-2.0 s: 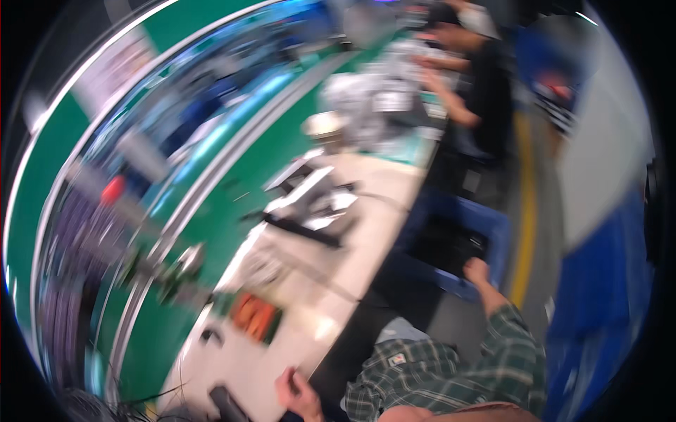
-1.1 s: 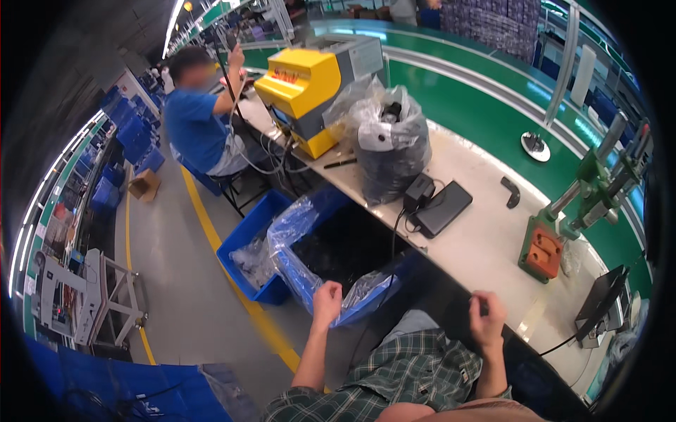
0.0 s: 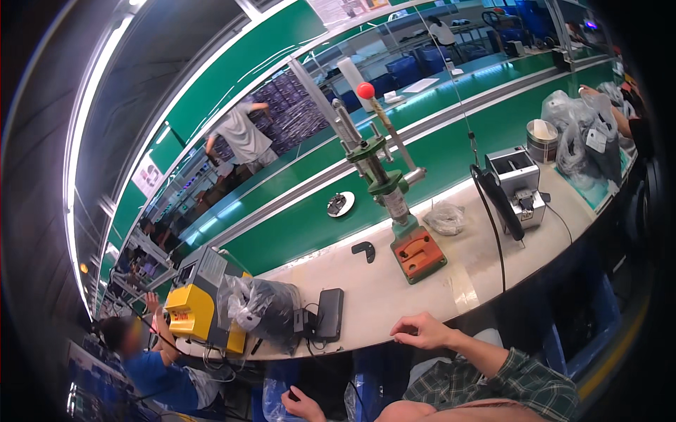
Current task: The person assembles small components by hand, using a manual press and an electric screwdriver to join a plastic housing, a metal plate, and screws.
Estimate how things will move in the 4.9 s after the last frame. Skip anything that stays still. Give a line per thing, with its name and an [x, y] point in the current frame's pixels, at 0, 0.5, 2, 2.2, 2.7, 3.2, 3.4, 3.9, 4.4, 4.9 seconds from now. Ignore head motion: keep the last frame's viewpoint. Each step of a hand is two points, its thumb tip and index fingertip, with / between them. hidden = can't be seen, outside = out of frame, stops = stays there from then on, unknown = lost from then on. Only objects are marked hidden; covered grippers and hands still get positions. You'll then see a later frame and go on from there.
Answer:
black L-shaped plastic housing: hidden [336, 271] [437, 257] [424, 272] [409, 248] stops
left hand: [300, 385]/[297, 389] [325, 265]/[325, 273] [470, 366]/[472, 355] [403, 295]/[392, 282] [415, 277]/[409, 264] [417, 280]/[413, 267] [413, 282]/[413, 266] [421, 285]/[399, 256] [412, 288]/[396, 254] [418, 285]/[399, 248]
right hand: [396, 338]/[389, 331] [374, 361]/[354, 354] [463, 224]/[463, 208] [439, 272]/[440, 264] [426, 251]/[430, 235] [422, 262]/[428, 233] [419, 264]/[426, 234] [430, 271]/[439, 242] [426, 275]/[436, 252] [433, 271]/[440, 249]

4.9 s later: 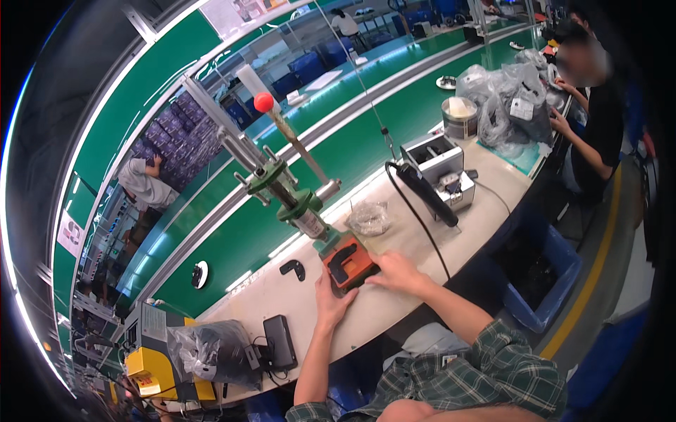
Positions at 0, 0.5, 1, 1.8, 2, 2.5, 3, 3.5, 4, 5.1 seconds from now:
small round black part: hidden hidden hidden hidden [343, 300] [366, 246] [348, 256] [347, 262] [346, 255] [346, 255]
left hand: [359, 292]/[329, 261] [316, 368]/[308, 367] [203, 346]/[199, 346] [220, 344]/[218, 345] [341, 308]/[339, 311] [330, 279]/[324, 276] [350, 282]/[346, 273] stops
right hand: [370, 277]/[371, 253] [389, 305]/[384, 301] [380, 311]/[379, 309] [370, 307]/[363, 304] [357, 290]/[348, 287] [367, 248]/[366, 241] [363, 259]/[353, 255] [363, 260]/[349, 257] [377, 220]/[374, 217] [372, 217]/[373, 214]

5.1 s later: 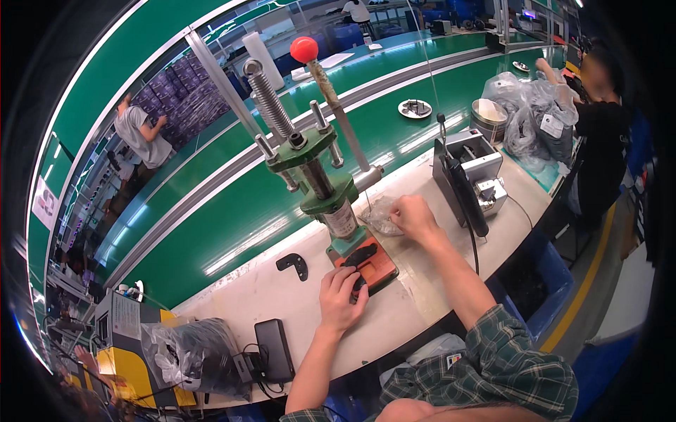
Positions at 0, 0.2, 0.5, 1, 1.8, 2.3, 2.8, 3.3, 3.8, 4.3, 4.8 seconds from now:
small metal pin: hidden [387, 215] [365, 247] hidden hidden hidden hidden hidden hidden hidden hidden
left hand: [363, 287]/[358, 275] [364, 287]/[358, 274] [365, 284]/[356, 269] [368, 285]/[360, 271] [368, 284]/[361, 271] [352, 267]/[338, 254] [359, 263]/[350, 253] stops
right hand: [393, 212]/[393, 209] [392, 216]/[390, 210] [372, 249]/[368, 243] [370, 254]/[358, 250] [374, 255]/[364, 250] [380, 248]/[370, 241] [379, 252]/[368, 245] stops

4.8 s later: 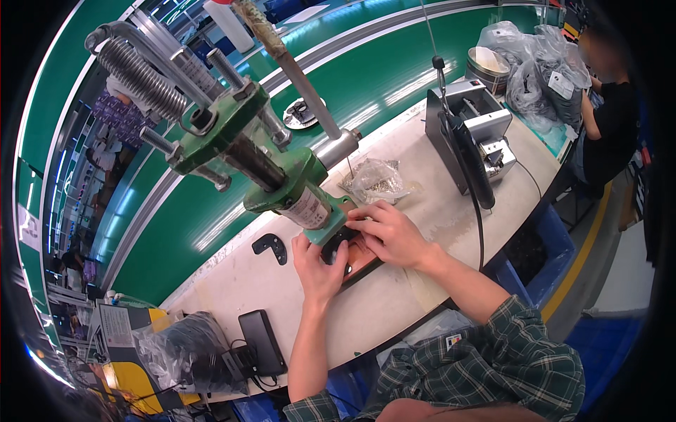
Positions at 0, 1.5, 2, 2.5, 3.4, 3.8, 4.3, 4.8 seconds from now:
black L-shaped plastic housing: [335, 245] [338, 237] stops
press lever with red knob: [290, 68] [290, 68] [290, 68] [294, 58] [405, 198] [403, 198] [397, 196] [409, 187]
right hand: [368, 234]/[353, 224] [402, 241]/[386, 236] unknown

